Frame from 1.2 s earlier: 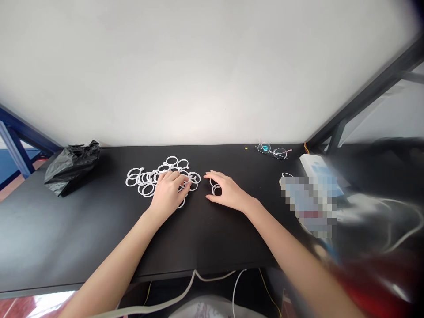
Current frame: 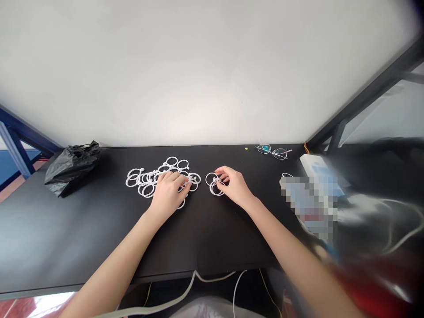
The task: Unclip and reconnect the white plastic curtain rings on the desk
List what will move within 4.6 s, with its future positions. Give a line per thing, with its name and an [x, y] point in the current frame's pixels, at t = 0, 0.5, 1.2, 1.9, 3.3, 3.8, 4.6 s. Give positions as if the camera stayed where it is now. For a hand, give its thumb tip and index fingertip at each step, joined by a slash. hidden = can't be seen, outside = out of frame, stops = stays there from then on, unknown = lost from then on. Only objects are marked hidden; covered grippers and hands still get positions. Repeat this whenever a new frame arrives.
white plastic curtain ring: [211, 178] [213, 178] [206, 181] [207, 181] [210, 187] [209, 188] [197, 190]
white plastic curtain ring: [217, 188] [215, 188] [216, 186] hidden hidden hidden [216, 179]
left hand: [189, 181]/[188, 184] [189, 181]/[188, 184] [189, 182]/[189, 184] [195, 184]/[193, 182] [203, 198]/[208, 202] [202, 191]/[203, 194] [199, 187]/[203, 182]
right hand: [219, 183]/[214, 175] [217, 182]/[216, 181] [217, 179]/[217, 178] [212, 182]/[214, 181] [214, 182]/[211, 182] [206, 188]/[202, 181] [204, 188]/[202, 190]

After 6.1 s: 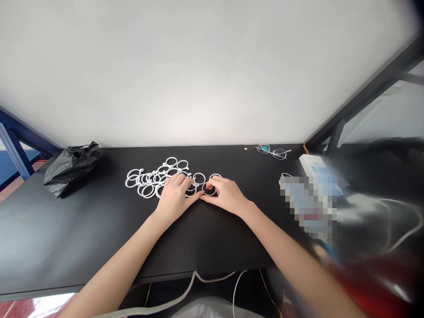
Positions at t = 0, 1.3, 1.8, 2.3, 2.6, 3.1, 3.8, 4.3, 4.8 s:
white plastic curtain ring: [191, 189] [191, 194] [196, 195] [198, 196] [199, 198] [200, 199] [197, 197] [192, 195] [191, 193]
left hand: [201, 190]/[193, 186] [198, 184]/[197, 190] [196, 183]/[190, 197] [196, 184]/[190, 198] [200, 188]/[193, 201] [201, 189]/[194, 202] [199, 184]/[195, 197] [194, 181]/[193, 193] [197, 185]/[197, 189]
right hand: [203, 197]/[210, 192] [201, 196]/[207, 199] [204, 190]/[205, 191] [204, 189]/[205, 189] [203, 194]/[203, 194] [204, 193]/[204, 195] [203, 195]/[201, 190] [203, 196]/[199, 189] [202, 194]/[199, 195]

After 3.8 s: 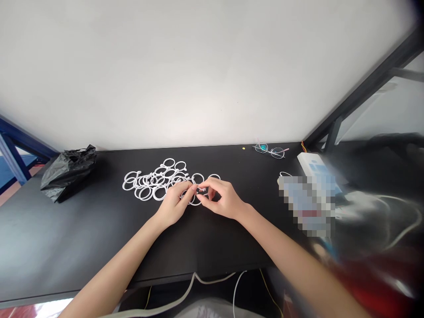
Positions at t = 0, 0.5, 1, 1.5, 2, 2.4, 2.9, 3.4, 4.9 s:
white plastic curtain ring: [194, 198] [189, 196] [188, 195] [186, 197] stops
left hand: [196, 185]/[193, 199] [192, 182]/[191, 195] [194, 187]/[194, 190] [189, 190]/[191, 198] [188, 190]/[191, 200] [190, 188]/[191, 200] [187, 188]/[190, 202] [190, 189]/[195, 200] [195, 191]/[194, 203]
right hand: [200, 197]/[198, 191] [200, 197]/[196, 190] [199, 195]/[196, 196] [194, 201]/[196, 202] [194, 201]/[199, 206] stops

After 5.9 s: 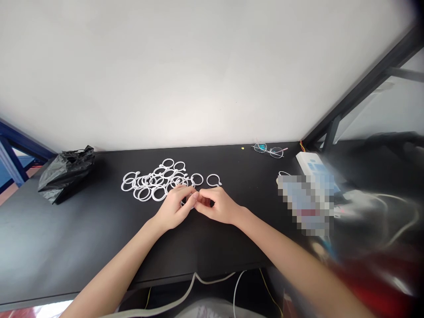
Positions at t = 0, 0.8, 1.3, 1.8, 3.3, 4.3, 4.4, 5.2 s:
white plastic curtain ring: [213, 180] [213, 180] [213, 180] [213, 180] [203, 191] [187, 197] [187, 197] [185, 201]
left hand: [197, 193]/[195, 204] [198, 194]/[191, 207] [187, 187]/[191, 205] [198, 194]/[194, 199] [196, 187]/[195, 196] [182, 189]/[189, 195] [184, 191]/[190, 196] [182, 178]/[174, 179]
right hand: [194, 205]/[204, 209] [195, 204]/[206, 208] [194, 202]/[201, 208] [198, 195]/[203, 203] [203, 182]/[206, 180] [193, 202]/[200, 209] [194, 202]/[204, 210] [205, 187]/[205, 192]

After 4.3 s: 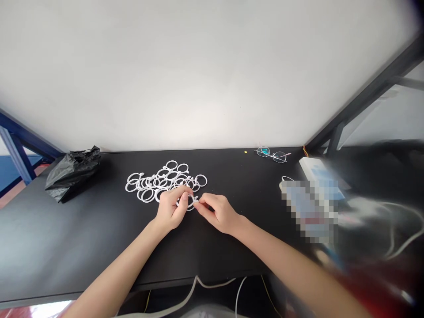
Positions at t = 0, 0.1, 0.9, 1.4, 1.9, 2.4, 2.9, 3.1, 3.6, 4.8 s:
pile of white curtain rings: [163, 183] [163, 183] [163, 183] [167, 184] [164, 187] [170, 188] [203, 193] stops
white plastic curtain ring: hidden hidden hidden [168, 163] [168, 163] [168, 163] [168, 163] [168, 170] [169, 188] [180, 191]
left hand: [187, 192]/[193, 198] [188, 193]/[194, 198] [186, 181]/[178, 181] [175, 177]/[170, 174] [147, 168]/[135, 164] [170, 175]/[168, 165] [203, 176]/[201, 169] [194, 159]/[192, 153] [173, 193]/[176, 180] [186, 196]/[185, 199]
right hand: [196, 205]/[203, 212] [197, 205]/[207, 213] [209, 190]/[208, 195] [206, 189]/[205, 186] [181, 208]/[189, 169] [171, 206]/[170, 177] [211, 200]/[205, 183] [212, 200]/[208, 181] [215, 181]/[213, 178] [215, 182]/[212, 180]

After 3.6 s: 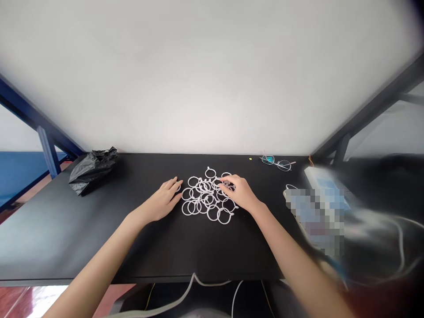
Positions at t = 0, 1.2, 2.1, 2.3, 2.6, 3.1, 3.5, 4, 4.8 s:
white plastic curtain ring: [178, 187] [189, 190] hidden hidden hidden hidden hidden hidden hidden
stack of white curtain rings: hidden hidden [173, 171] [169, 172] [168, 173] [187, 183] [195, 187] [192, 184] [189, 181]
left hand: [180, 193]/[183, 182] [193, 196]/[191, 200] [170, 166]/[182, 165] [166, 166]/[177, 165] [165, 166]/[176, 165] [186, 176]/[199, 180] [192, 181]/[203, 184] [203, 190]/[207, 191] [199, 184]/[203, 186]
right hand: [220, 185]/[218, 182] [220, 186]/[217, 184] [193, 188]/[197, 185] [191, 187]/[195, 184] [195, 186]/[193, 186] [204, 184]/[210, 179] [203, 189]/[202, 182] [209, 189]/[208, 189] [207, 186]/[208, 188]

